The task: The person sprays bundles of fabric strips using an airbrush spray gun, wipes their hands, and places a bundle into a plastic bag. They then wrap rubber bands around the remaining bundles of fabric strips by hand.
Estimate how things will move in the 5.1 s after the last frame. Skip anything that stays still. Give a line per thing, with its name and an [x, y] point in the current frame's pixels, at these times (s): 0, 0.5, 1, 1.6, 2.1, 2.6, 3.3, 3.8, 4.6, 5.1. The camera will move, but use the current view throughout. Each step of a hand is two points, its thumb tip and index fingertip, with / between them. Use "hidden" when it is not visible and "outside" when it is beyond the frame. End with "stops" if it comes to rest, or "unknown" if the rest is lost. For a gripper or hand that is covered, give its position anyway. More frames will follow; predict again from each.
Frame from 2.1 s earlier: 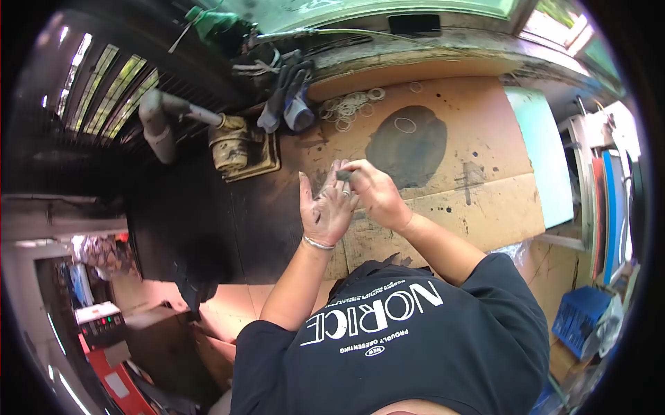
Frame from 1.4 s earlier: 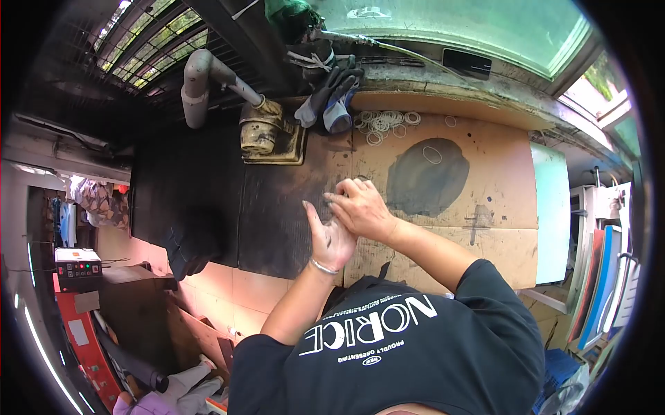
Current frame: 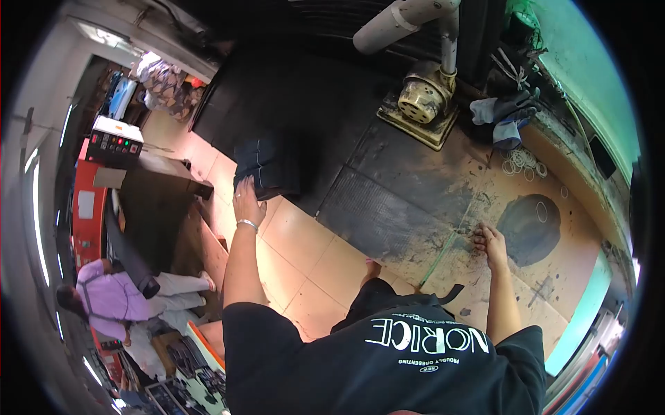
clear plastic bag: hidden hidden [483, 368] [478, 357] [546, 366] [480, 227] [471, 228] [438, 217] [446, 226] [432, 220]
banded bundle of black fabric strips: [265, 181] [269, 182] [448, 226] [488, 254] [538, 368] [518, 303] [491, 249] [493, 245] [471, 252] [473, 252]
left hand: [265, 203]/[252, 177] [266, 195]/[259, 174] [425, 238]/[442, 212] [470, 268]/[490, 241] [520, 382]/[556, 356] [454, 215]/[456, 212] [441, 244]/[455, 239] [402, 228]/[416, 227] [446, 224]/[460, 218] [395, 240]/[409, 224]
right hand: [484, 226]/[479, 224] [447, 245]/[444, 241] [431, 303]/[430, 297] [466, 372]/[468, 365] [560, 374]/[571, 362] [490, 297]/[488, 289] [478, 235]/[500, 261] [485, 238]/[519, 244] [456, 256]/[481, 227] [458, 261]/[486, 237]

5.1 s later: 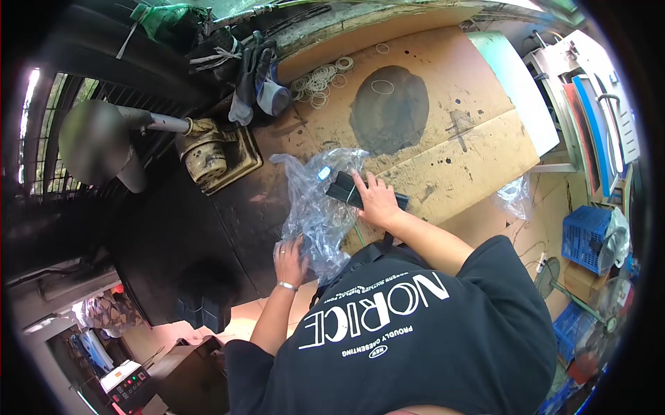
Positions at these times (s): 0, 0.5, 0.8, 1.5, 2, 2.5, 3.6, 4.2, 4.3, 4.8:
clear plastic bag: [315, 210] [388, 162] [416, 163] [461, 152] [428, 145] [483, 171] [483, 201] [446, 192] [448, 176] [420, 222]
banded bundle of black fabric strips: [362, 194] [489, 191] [456, 197] [391, 139] [413, 140] [486, 203] [485, 200] [446, 217] [444, 227] [395, 241]
left hand: [309, 256]/[301, 236] [394, 164]/[394, 153] [406, 143]/[408, 136] [456, 205]/[459, 193] [387, 191]/[384, 165] [365, 75]/[369, 62] [421, 217]/[399, 147] [425, 154]/[432, 162] [430, 165]/[432, 172] [409, 203]/[406, 193]
right hand: [363, 211]/[358, 171] [489, 206]/[461, 173] [451, 202]/[443, 179] [388, 159]/[385, 141] [455, 158]/[452, 153] [508, 127]/[504, 119] [509, 156]/[498, 161] [517, 174]/[506, 131] [473, 261]/[451, 220] [473, 178]/[469, 174]

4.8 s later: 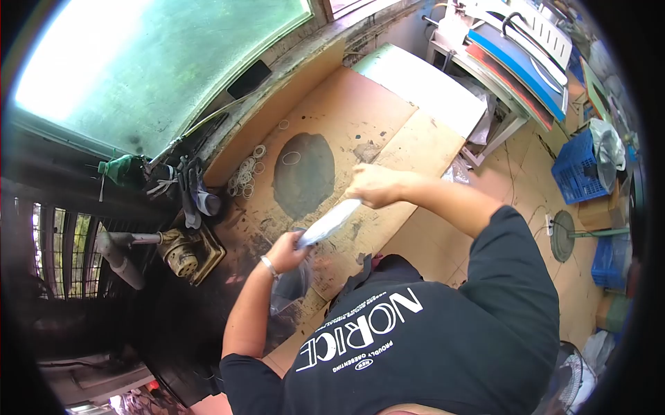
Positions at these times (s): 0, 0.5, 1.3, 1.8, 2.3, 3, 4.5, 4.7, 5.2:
clear plastic bag: [299, 261] [363, 159] [353, 197] [348, 208] [343, 162] [337, 130] stops
banded bundle of black fabric strips: [291, 281] [369, 150] [358, 195] [343, 218] [337, 171] [337, 133] stops
left hand: [312, 248]/[310, 241] [357, 153]/[357, 145] [328, 197]/[330, 194] [339, 203]/[335, 196] [334, 193]/[315, 173] [213, 382]/[199, 382] [228, 386]/[213, 376] [226, 387]/[214, 374] [233, 395]/[226, 381]
right hand: [361, 203]/[356, 202] [359, 217]/[339, 219] [337, 216]/[328, 196] [348, 197]/[335, 185] [345, 134]/[338, 129] [293, 262]/[286, 258] [238, 386]/[235, 377] [239, 386]/[234, 377] [245, 390]/[235, 384]

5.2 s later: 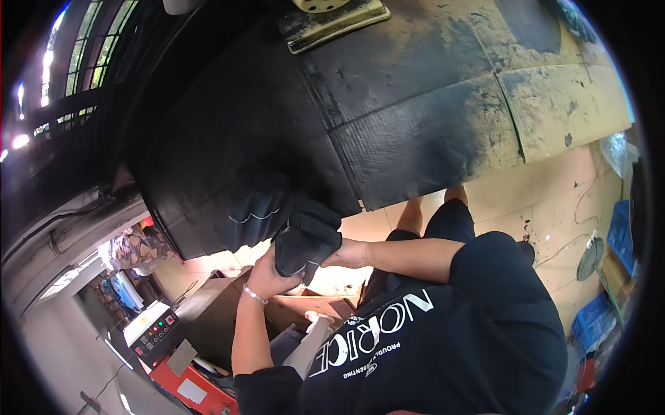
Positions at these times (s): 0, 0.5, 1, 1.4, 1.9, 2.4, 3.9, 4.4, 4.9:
banded bundle of black fabric strips: [324, 230] [485, 141] [581, 89] [548, 80] [551, 79] [559, 97] [557, 92] [555, 95] [587, 80]
banded bundle of black fabric strips: [308, 223] [480, 112] [573, 74] [527, 79] [520, 75] stops
banded bundle of black fabric strips: [294, 247] [455, 116] [566, 64] [514, 76] stops
left hand: [303, 275]/[290, 244] [502, 166]/[480, 132] [587, 74]/[577, 66] [520, 66]/[489, 53] [578, 87]/[553, 71] [586, 113]/[557, 78] [577, 94]/[553, 78] [580, 96]/[563, 80] [573, 83]/[555, 51]
right hand: [321, 266]/[302, 251] [500, 165]/[481, 147] [611, 106]/[598, 100] [576, 81]/[568, 70] [566, 82]/[568, 75] [589, 106]/[583, 105] [595, 87]/[588, 78] [587, 88]/[581, 91] unknown

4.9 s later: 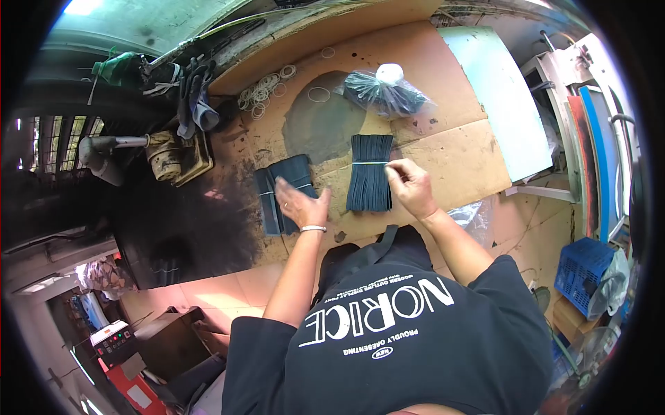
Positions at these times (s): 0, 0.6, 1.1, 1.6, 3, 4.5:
banded bundle of black fabric strips: [297, 189] [307, 206] [306, 205] [306, 206] [325, 189] [325, 189]
banded bundle of black fabric strips: [269, 201] [269, 201] [269, 201] [269, 201] [267, 191] [255, 204]
left hand: [331, 189]/[284, 177] [322, 214]/[277, 194] [319, 227]/[283, 197] [319, 222]/[283, 197] [291, 204]/[251, 191] [261, 215]/[248, 207]
right hand: [387, 173]/[386, 170] [335, 223]/[338, 219] [316, 219]/[322, 217] [321, 217]/[326, 210] [312, 233]/[307, 231] [260, 211]/[264, 208]

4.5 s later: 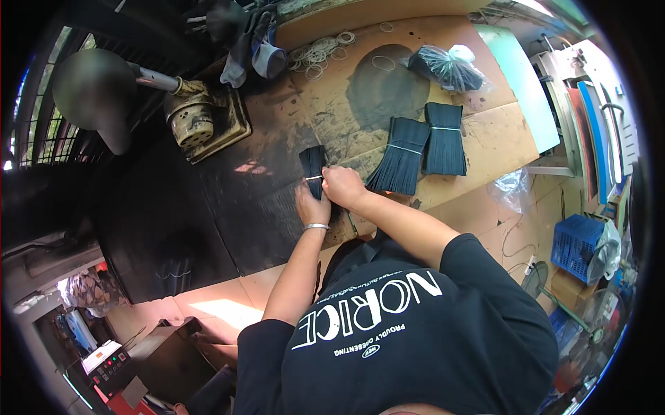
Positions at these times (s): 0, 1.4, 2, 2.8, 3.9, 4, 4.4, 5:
banded bundle of black fabric strips: [445, 139] [447, 133] [441, 157] [445, 154] stops
banded bundle of black fabric strips: [400, 156] [400, 156] [416, 157] [409, 161] stops
banded bundle of black fabric strips: [314, 174] [384, 149] [397, 154] hidden hidden hidden hidden hidden
bunch of black fabric strip bundles: [175, 276] [175, 276] [175, 276] [175, 276] [175, 276] [175, 276] [176, 276] [235, 230]
left hand: [324, 187]/[305, 178] [390, 155]/[378, 147] [415, 161]/[399, 151] [461, 165]/[429, 140] [148, 265]/[150, 261] [149, 257]/[158, 258] [163, 265]/[171, 267] [227, 230]/[230, 208]
right hand: [326, 180]/[329, 178] [434, 152]/[461, 135] [440, 176]/[467, 146] [463, 157]/[461, 148] [204, 308]/[213, 283] [187, 305]/[203, 279] [166, 286]/[176, 274] [220, 256]/[234, 237]

